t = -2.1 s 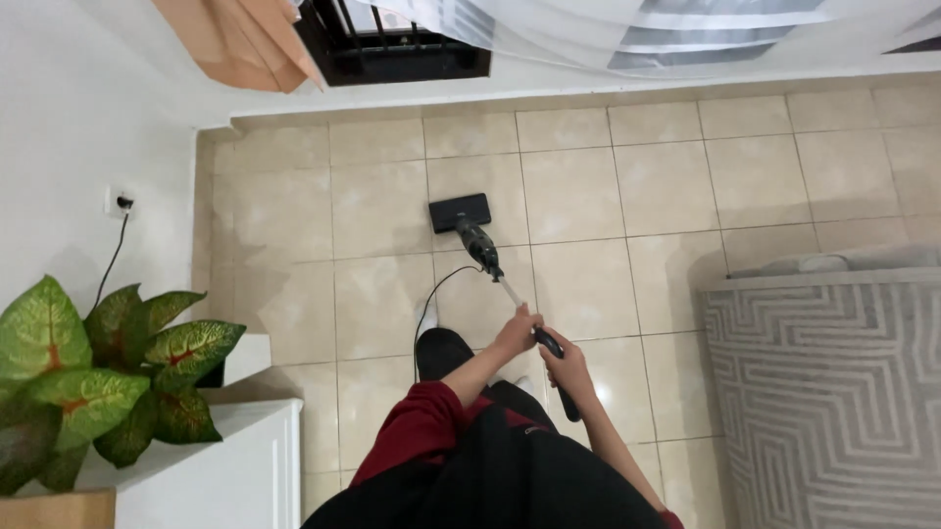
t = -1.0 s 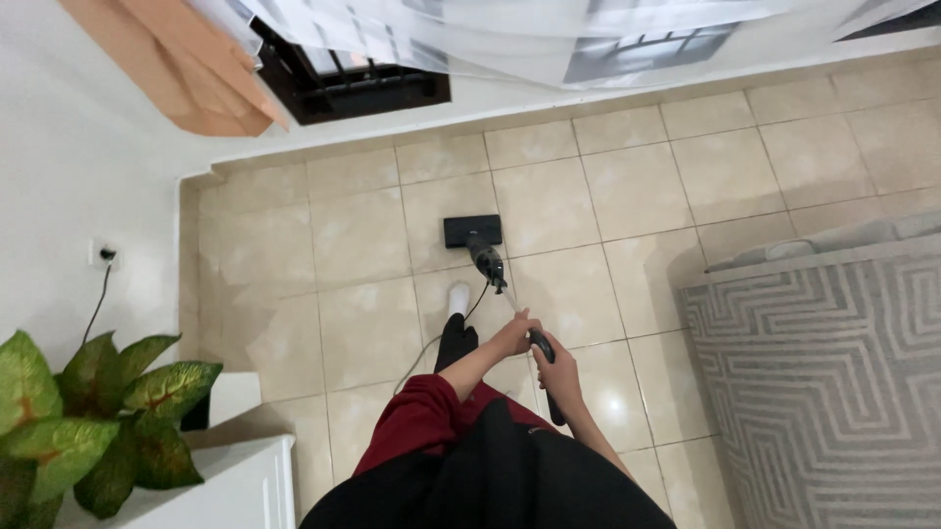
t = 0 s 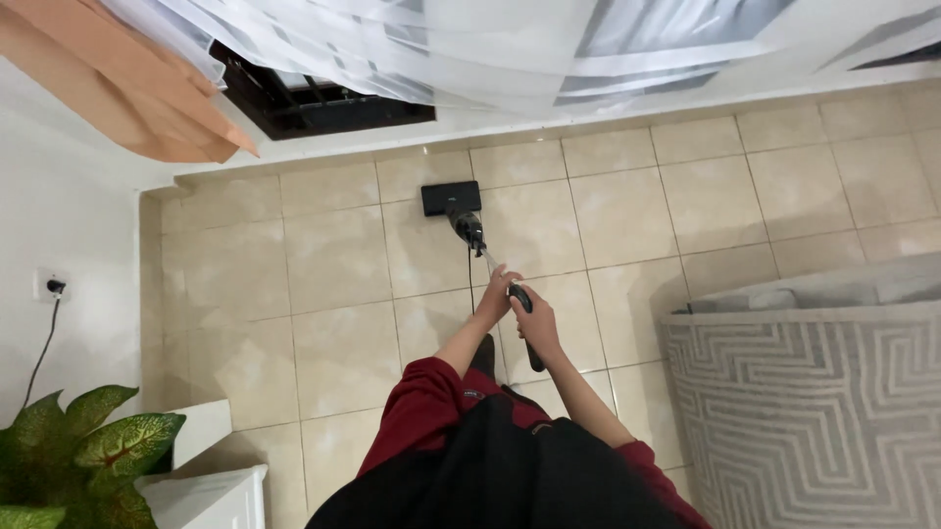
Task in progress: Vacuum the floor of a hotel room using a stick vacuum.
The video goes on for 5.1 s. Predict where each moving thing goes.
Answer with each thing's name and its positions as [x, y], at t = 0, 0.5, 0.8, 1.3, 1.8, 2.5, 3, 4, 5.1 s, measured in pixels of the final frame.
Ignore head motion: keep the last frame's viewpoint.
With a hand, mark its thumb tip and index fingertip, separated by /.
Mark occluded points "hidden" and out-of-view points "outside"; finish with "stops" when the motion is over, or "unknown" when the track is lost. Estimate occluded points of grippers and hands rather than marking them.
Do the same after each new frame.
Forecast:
black corded stick vacuum: [470, 232] [476, 176] [469, 194] [480, 288] [489, 324] [496, 196] [509, 214] [531, 396] [497, 233]
left hand: [517, 292]/[523, 277] [510, 241]/[511, 211] [512, 268]/[500, 228] [540, 344]/[533, 328] [554, 403]/[542, 372] [538, 275]/[540, 240] [577, 290]/[570, 257] [585, 493]/[583, 452] [509, 322]/[509, 318]
right hand: [511, 298]/[516, 283] [506, 226]/[507, 222] [503, 250]/[502, 243] [530, 354]/[528, 338] [543, 405]/[546, 385] [526, 255]/[534, 244] [572, 276]/[572, 262] [578, 495]/[587, 469] [502, 300]/[502, 289]

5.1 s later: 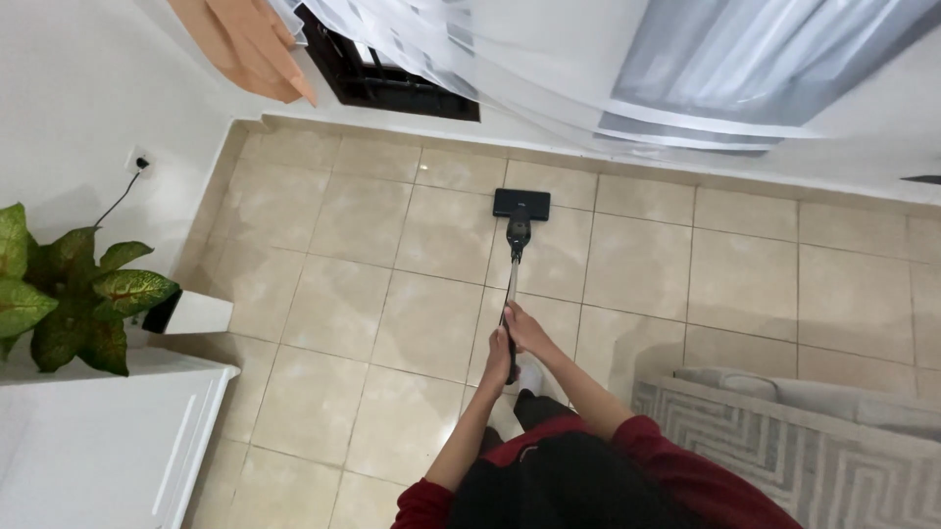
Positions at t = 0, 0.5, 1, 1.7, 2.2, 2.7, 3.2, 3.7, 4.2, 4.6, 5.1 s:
black corded stick vacuum: [518, 238] [459, 302] [417, 407] [532, 259] [553, 196] [537, 246] [494, 376] [579, 296] [645, 181] [635, 173] [595, 239]
left hand: [501, 325]/[506, 323] [418, 418]/[424, 439] outside [499, 362]/[504, 383] [537, 277]/[536, 300] [509, 356]/[509, 385] [410, 515]/outside [522, 412]/[519, 436] [628, 258]/[622, 279] [617, 244]/[615, 268] [523, 289]/[510, 314]
right hand: [506, 307]/[511, 297] [431, 384]/[440, 379] [359, 484]/[373, 481] [506, 334]/[504, 328] [528, 263]/[534, 256] [510, 331]/[516, 324] [442, 466]/[450, 459] [540, 374]/[536, 361] [613, 249]/[616, 236] [607, 240]/[609, 236] [529, 296]/[532, 293]

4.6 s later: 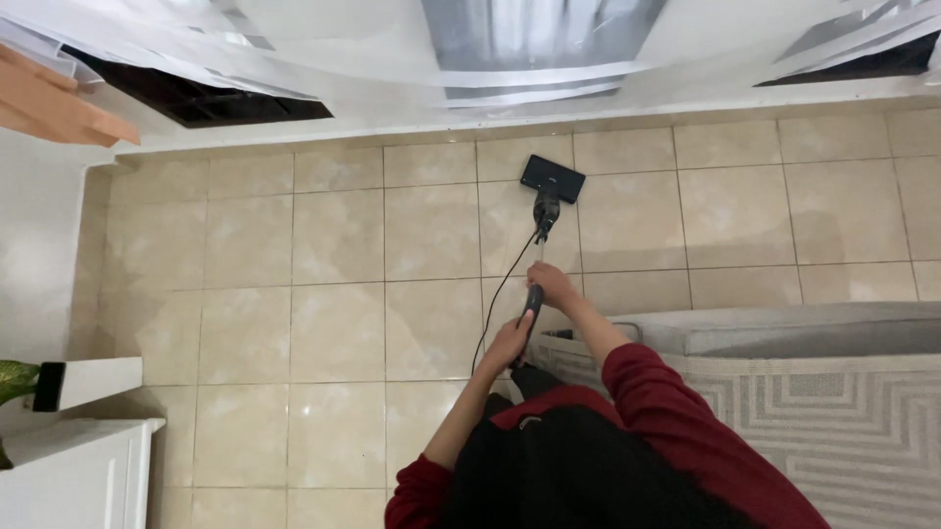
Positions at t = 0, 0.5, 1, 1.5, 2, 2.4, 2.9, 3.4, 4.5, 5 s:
black corded stick vacuum: [545, 217] [506, 307] [612, 328] [569, 378] [448, 453] [427, 513] outside [500, 502] outside outside
left hand: [530, 310]/[533, 331] [427, 397]/[420, 420] [518, 389]/[505, 404] [462, 438]/[449, 456] outside outside outside outside outside outside
right hand: [529, 285]/[531, 282] [452, 366]/[455, 362] [542, 363]/[544, 355] [487, 399]/[494, 403] [362, 504]/[373, 503] outside outside outside outside outside

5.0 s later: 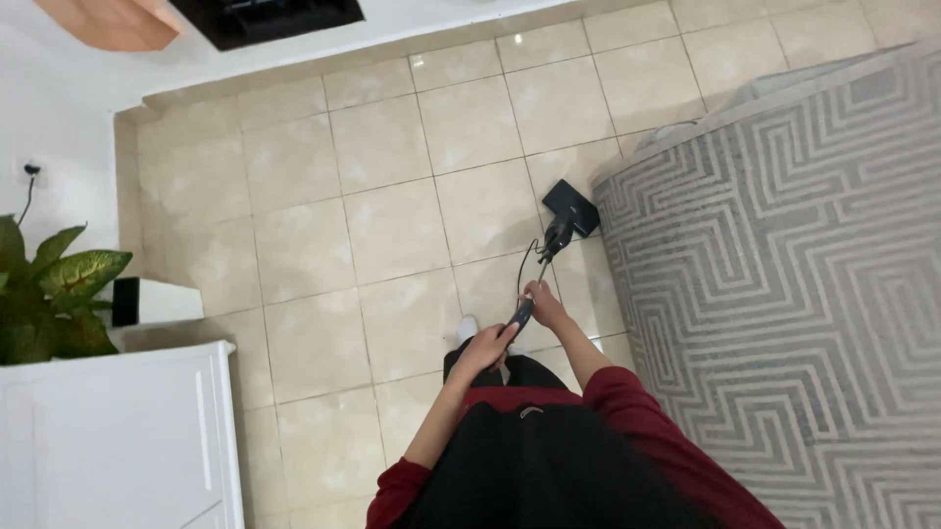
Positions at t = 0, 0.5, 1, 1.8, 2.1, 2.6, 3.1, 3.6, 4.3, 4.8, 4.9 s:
black corded stick vacuum: [556, 240] [529, 304] [501, 372] [502, 360] [514, 295] [515, 209] [510, 198] [503, 328] [502, 396] [486, 275] [485, 251]
left hand: [516, 324]/[511, 343] [495, 405]/[497, 425] [504, 503]/[502, 521] [530, 479]/[533, 491] [532, 412]/[537, 426] [535, 309]/[539, 329] [519, 305]/[524, 326] [513, 473]/[520, 488] outside [524, 376]/[518, 388] [526, 346]/[523, 357]
right hand: [520, 296]/[526, 290] [494, 363]/[497, 353] [486, 437]/[491, 427] [511, 434]/[506, 423] [517, 377]/[514, 367] [521, 290]/[515, 284] [507, 284]/[503, 276] [499, 426]/[494, 426] [503, 490]/[502, 487] [495, 352]/[495, 349] [497, 321]/[496, 319]

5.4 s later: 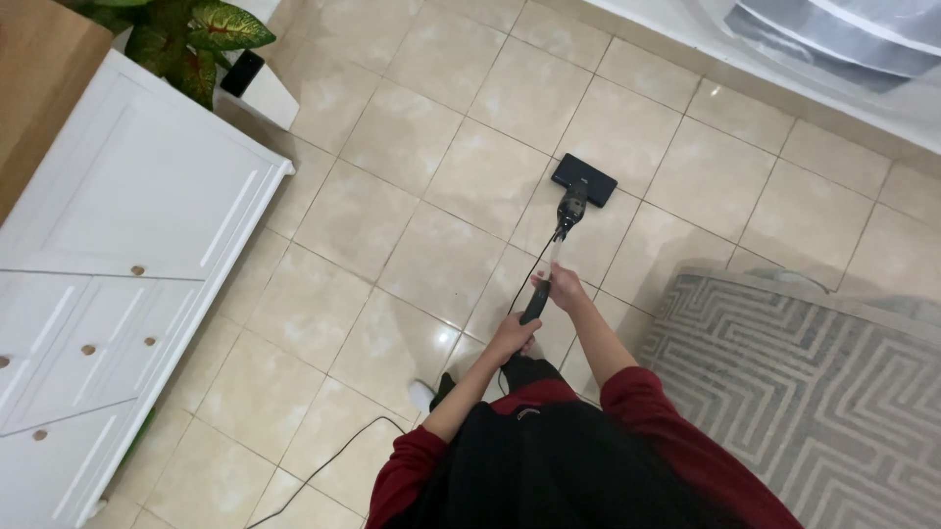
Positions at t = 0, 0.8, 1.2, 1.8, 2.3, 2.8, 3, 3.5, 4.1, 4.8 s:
black corded stick vacuum: [569, 215] [439, 317] [427, 311] [488, 208] [512, 151] [493, 162] [481, 174] [432, 230] [382, 261] [382, 185]
left hand: [540, 320]/[535, 327] [368, 435]/[365, 439] [380, 427]/[375, 434] [469, 317]/[459, 327] [502, 254]/[495, 268] [448, 268]/[451, 280] [418, 291]/[412, 300] [412, 279]/[419, 270] [400, 332]/[398, 318] [392, 255]/[391, 246]
right hand: [552, 260]/[544, 263] [399, 360]/[402, 363] [406, 350]/[408, 352] [474, 265]/[479, 263] [500, 212]/[503, 212] [454, 235]/[467, 242] [417, 268]/[443, 254] [389, 338]/[421, 315] [310, 400]/[350, 372] [326, 309]/[348, 278]

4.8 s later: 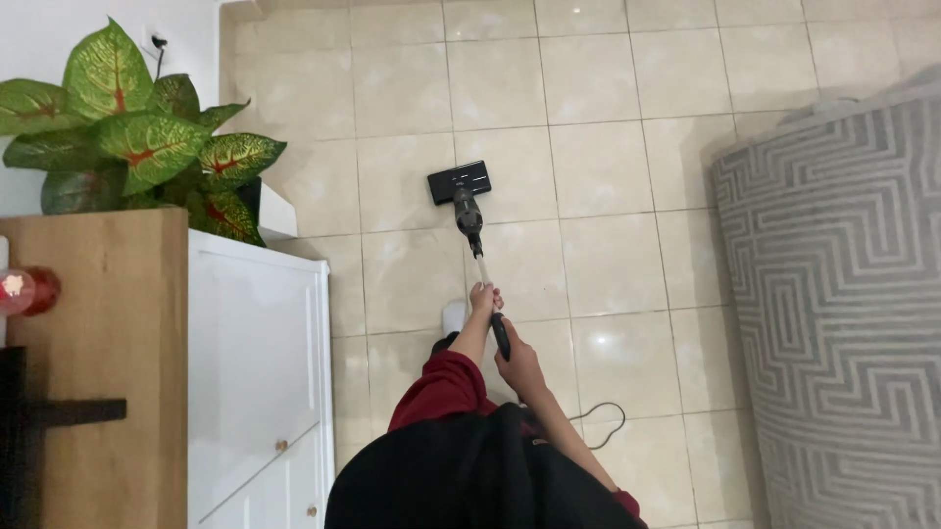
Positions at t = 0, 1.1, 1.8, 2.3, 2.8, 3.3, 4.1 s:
black corded stick vacuum: [470, 222] [422, 230] [340, 222] [289, 133] [283, 157] [320, 167] [275, 73]
left hand: [493, 281]/[485, 275] [474, 296]/[471, 290] [402, 288]/[396, 287] [356, 200]/[360, 201] [374, 236]/[373, 233] [424, 218]/[425, 216] [359, 126]/[361, 125]
right hand: [500, 349]/[505, 313] [469, 359]/[472, 320] [387, 353]/[390, 315] [332, 236]/[331, 198] [340, 258]/[338, 222] [404, 229]/[396, 199] [361, 125]/[346, 99]

